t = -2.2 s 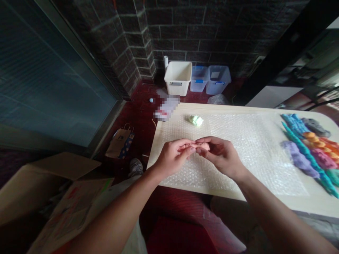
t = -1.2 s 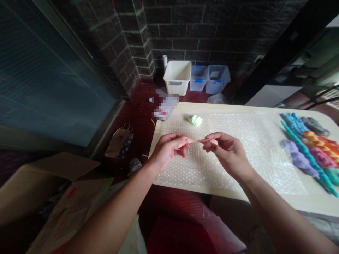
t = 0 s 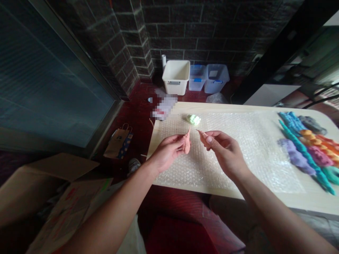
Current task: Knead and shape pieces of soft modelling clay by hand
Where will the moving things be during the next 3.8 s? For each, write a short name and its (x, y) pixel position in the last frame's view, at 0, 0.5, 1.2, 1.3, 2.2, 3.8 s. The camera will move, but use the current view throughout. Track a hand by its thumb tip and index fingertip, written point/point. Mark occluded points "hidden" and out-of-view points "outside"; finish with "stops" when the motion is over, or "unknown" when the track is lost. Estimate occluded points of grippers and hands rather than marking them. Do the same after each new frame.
peach-pink modelling clay: (187, 144) (193, 141) (183, 143) (180, 141) (190, 154) hidden
left hand: (187, 138)/(187, 145) (192, 141)/(193, 141) (196, 146)/(192, 148) (193, 144)/(187, 146) (201, 166)/(191, 161) (189, 135)/(188, 144)
right hand: (205, 138)/(204, 136) (199, 144)/(198, 139) (195, 147)/(192, 150) (197, 146)/(193, 148) (193, 150)/(190, 144) (183, 162)/(187, 134)

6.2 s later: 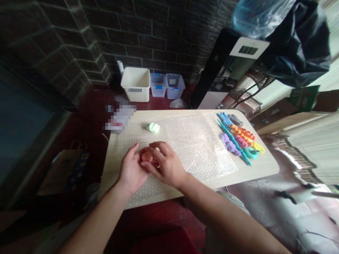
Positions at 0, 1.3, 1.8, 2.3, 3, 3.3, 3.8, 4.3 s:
right hand: (144, 164)/(144, 153) (126, 180)/(120, 157) (124, 197)/(119, 160) (134, 176)/(131, 153) (150, 144)/(157, 149) (145, 144)/(159, 158) (126, 186)/(127, 156) (131, 177)/(132, 155)

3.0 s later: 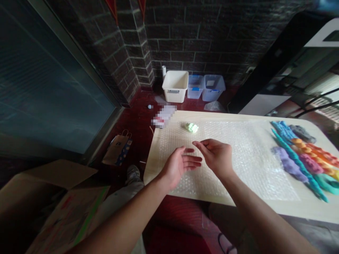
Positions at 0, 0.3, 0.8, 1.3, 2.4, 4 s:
right hand: (193, 142)/(197, 149) (190, 141)/(199, 157) (174, 173)/(174, 148) (177, 167)/(177, 148) (163, 171)/(164, 146) (191, 152)/(194, 161)

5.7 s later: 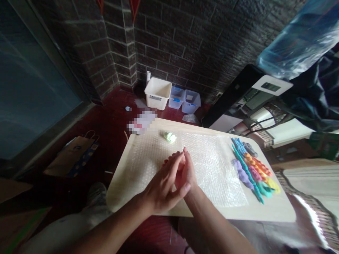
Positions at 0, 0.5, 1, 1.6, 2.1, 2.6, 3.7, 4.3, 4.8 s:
peach-pink modelling clay: hidden hidden hidden (157, 164) (161, 161) (164, 159) (154, 167) stops
left hand: (190, 187)/(186, 157) (171, 154)/(172, 157) (159, 142)/(160, 151) (167, 148)/(159, 161) (165, 140)/(154, 161) (159, 142)/(169, 151) (162, 144)/(152, 160) (158, 150)/(177, 160) (159, 147)/(173, 154)

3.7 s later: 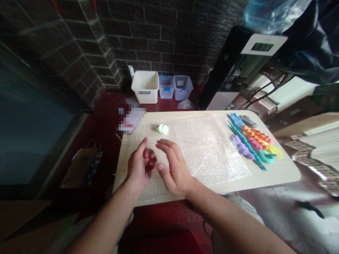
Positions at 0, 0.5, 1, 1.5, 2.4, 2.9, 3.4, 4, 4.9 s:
left hand: (151, 138)/(145, 156) (149, 145)/(169, 149) (149, 141)/(165, 145) (149, 138)/(153, 152) (160, 157)/(161, 142) (154, 147)/(161, 150) (149, 137)/(155, 154) (147, 139)/(157, 153) (150, 146)/(161, 148)
right hand: (158, 168)/(154, 147) (150, 168)/(148, 161) (170, 135)/(179, 148) (151, 173)/(148, 148) (173, 135)/(174, 147) (161, 146)/(168, 159) (151, 177)/(148, 152) (171, 143)/(162, 151) (171, 135)/(174, 151)

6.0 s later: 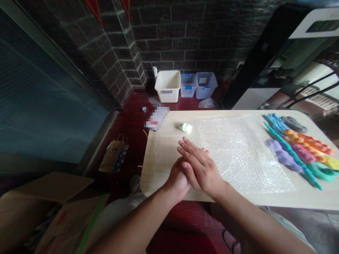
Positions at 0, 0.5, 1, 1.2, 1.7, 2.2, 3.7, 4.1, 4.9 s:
right hand: (182, 166)/(172, 148) (169, 180)/(168, 151) (206, 139)/(196, 152) (205, 134)/(209, 149) (189, 142)/(191, 151) (193, 138)/(190, 146) (198, 136)/(203, 144) (202, 132)/(208, 145) (196, 140)/(198, 141)

